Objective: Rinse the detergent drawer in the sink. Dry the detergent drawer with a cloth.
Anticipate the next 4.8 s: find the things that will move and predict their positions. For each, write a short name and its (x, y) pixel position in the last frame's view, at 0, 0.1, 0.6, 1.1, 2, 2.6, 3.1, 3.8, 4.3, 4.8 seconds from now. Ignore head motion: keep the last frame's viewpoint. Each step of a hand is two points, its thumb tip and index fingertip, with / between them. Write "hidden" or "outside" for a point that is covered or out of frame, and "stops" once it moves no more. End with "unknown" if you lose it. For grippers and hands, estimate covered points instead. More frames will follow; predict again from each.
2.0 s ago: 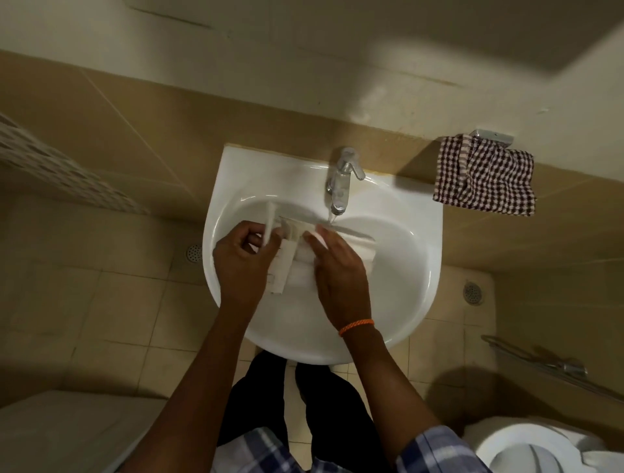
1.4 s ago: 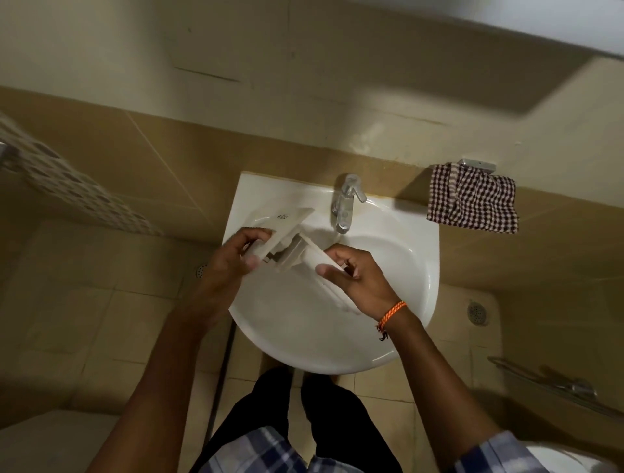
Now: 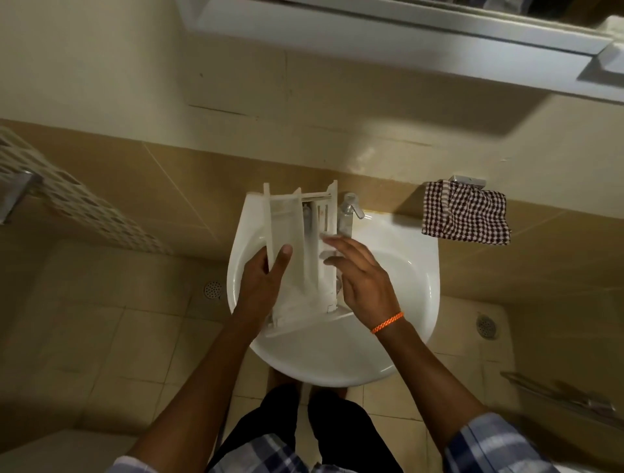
white plastic detergent drawer: (302, 258) (298, 257) (293, 283) (289, 269) (296, 265) (297, 283) (304, 280) (322, 281) (326, 293) (319, 319)
maroon and white checkered cloth: (466, 212) (466, 212) (466, 212) (466, 212) (466, 212) (466, 212) (466, 212) (465, 212) (463, 216) (447, 243)
left hand: (286, 245)/(286, 242) (288, 248)/(283, 242) (284, 281)/(285, 277) (292, 272)/(256, 272) (324, 272)/(279, 272) (269, 274)/(282, 284) (286, 255)/(282, 269) (304, 258)/(286, 273) (308, 268)/(295, 275) (300, 292)/(293, 291)
right hand: (348, 265)/(329, 260) (355, 268)/(336, 257) (358, 256)/(352, 254) (357, 250)/(350, 250) (328, 284)/(328, 298) (365, 216)/(358, 225) (372, 253)/(361, 257) (430, 236)/(462, 195) (473, 231)/(467, 209) (492, 240)/(452, 233)

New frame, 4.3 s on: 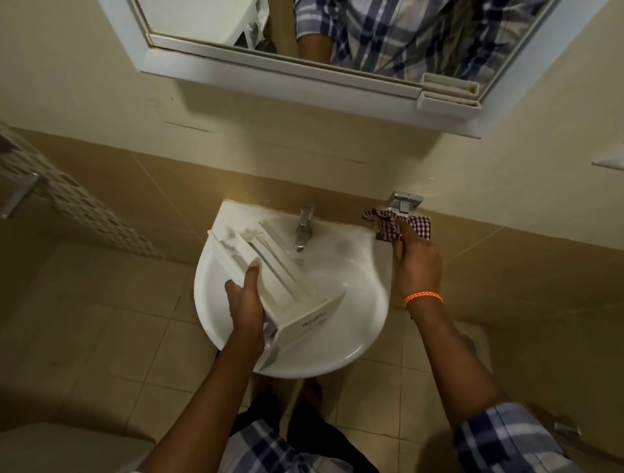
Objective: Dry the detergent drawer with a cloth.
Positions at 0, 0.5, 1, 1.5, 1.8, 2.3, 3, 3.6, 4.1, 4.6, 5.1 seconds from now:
white plastic detergent drawer: (273, 288) (259, 308) (160, 374) outside outside outside hidden hidden hidden hidden hidden
maroon and white checkered cloth: (399, 226) (383, 248) (249, 304) outside outside outside hidden hidden hidden hidden hidden
left hand: (255, 263)/(249, 271) (239, 281)/(242, 283) (108, 352)/(144, 339) outside outside unknown
right hand: (403, 239)/(400, 220) (412, 246)/(385, 239) (239, 310)/(251, 287) outside outside outside unknown

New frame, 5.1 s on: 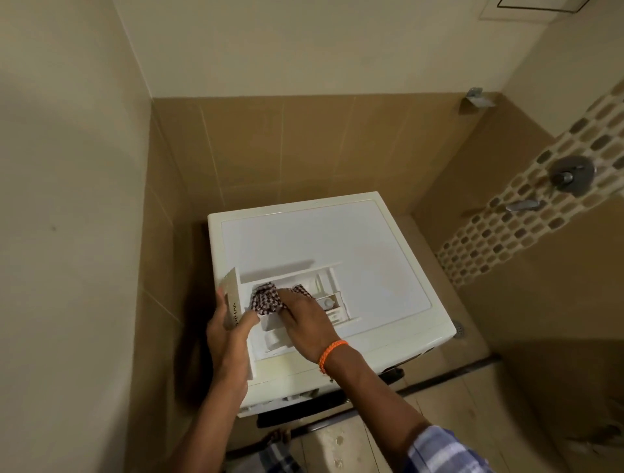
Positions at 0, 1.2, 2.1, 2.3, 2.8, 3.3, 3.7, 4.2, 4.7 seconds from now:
white plastic detergent drawer: (288, 312) (290, 316) (298, 308) (291, 301) (285, 298) (285, 304) (284, 303) (271, 297) (279, 295)
maroon and white checkered cloth: (273, 298) (278, 298) (280, 295) (276, 306) (335, 275) (273, 311) (312, 295) (282, 301) (299, 293)
left hand: (258, 314)/(231, 285) (263, 317)/(240, 284) (259, 302)/(260, 291) (253, 296)/(257, 294) (247, 296)/(234, 279) (251, 303)/(242, 289) (253, 306)/(221, 286) (236, 304)/(216, 285) (250, 304)/(222, 277)
right hand: (283, 308)/(269, 306) (290, 305)/(276, 292) (299, 324)/(267, 301) (283, 342)/(260, 333) (366, 308)/(346, 277) (284, 345)/(266, 321) (321, 311)/(316, 300) (259, 329)/(267, 325) (301, 310)/(307, 312)

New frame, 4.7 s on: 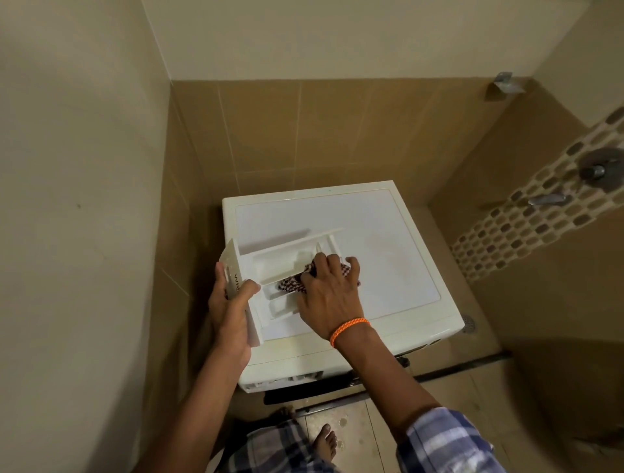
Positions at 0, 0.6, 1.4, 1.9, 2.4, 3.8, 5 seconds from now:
white plastic detergent drawer: (288, 279) (286, 279) (284, 274) (282, 269) (281, 267) (283, 278) (297, 286)
maroon and white checkered cloth: (307, 278) (304, 280) (349, 246) (292, 290) (300, 279) (309, 278) (280, 298)
left hand: (259, 286)/(234, 259) (257, 290)/(235, 261) (249, 285)/(233, 263) (247, 289)/(241, 264) (253, 281)/(235, 256) (252, 272)/(241, 256) (256, 277)/(265, 282)
right hand: (309, 295)/(314, 296) (318, 296)/(307, 289) (357, 272)/(348, 263) (291, 317)/(279, 314) (313, 295)/(301, 294) (326, 276)/(310, 272) (285, 330)/(269, 315)

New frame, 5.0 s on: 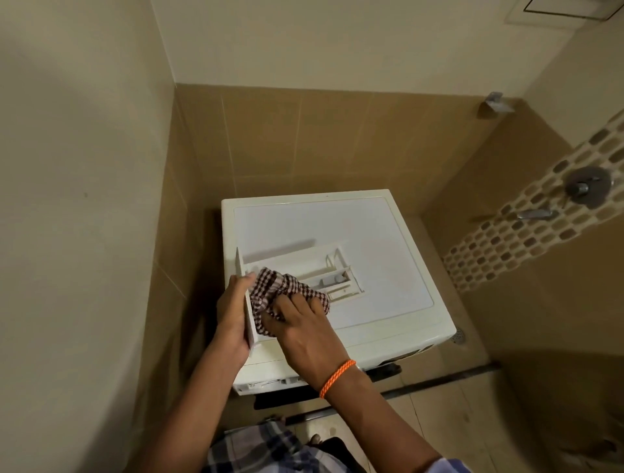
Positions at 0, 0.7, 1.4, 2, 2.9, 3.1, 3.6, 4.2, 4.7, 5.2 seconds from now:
white plastic detergent drawer: (295, 286) (299, 292) (318, 263) (318, 261) (325, 273) (325, 268) (319, 264) (316, 264) (308, 270) (312, 263)
maroon and white checkered cloth: (280, 295) (363, 252) (350, 237) (398, 199) (326, 252) (324, 250) (339, 254) (329, 244) (375, 239) (380, 248)
left hand: (255, 274)/(264, 281) (288, 305)/(242, 242) (301, 304)/(259, 225) (301, 295)/(249, 229) (310, 309)/(277, 228) (311, 306)/(275, 222) (311, 294)/(272, 216) (308, 288)/(272, 213) (283, 274)/(253, 220) (264, 258)/(265, 249)
right hand: (284, 327)/(268, 312) (393, 248)/(381, 247) (343, 250)/(339, 226) (408, 204)/(401, 190) (333, 256)/(309, 252) (332, 255)/(315, 238) (334, 243)/(339, 247) (328, 237)/(329, 251) (383, 221)/(370, 234) (392, 241)/(371, 236)

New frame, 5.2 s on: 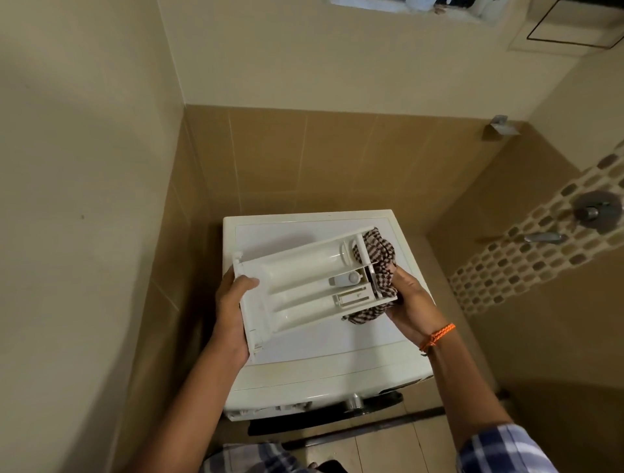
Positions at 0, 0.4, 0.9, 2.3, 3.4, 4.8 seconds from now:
white plastic detergent drawer: (307, 288) (295, 264) (330, 270) (313, 312) (296, 303) (276, 264)
maroon and white checkered cloth: (378, 273) (359, 290) (366, 285) (317, 252) (324, 259) (291, 300)
left hand: (257, 282)/(260, 272) (262, 279)/(266, 282) (320, 286)/(309, 257) (306, 267)/(296, 271) (294, 281)/(286, 269) (300, 269)/(271, 240)
right hand: (390, 267)/(369, 261) (391, 266)/(364, 259) (341, 283)/(352, 266) (328, 279)/(323, 238) (323, 279)/(326, 244) (298, 322)/(288, 304)

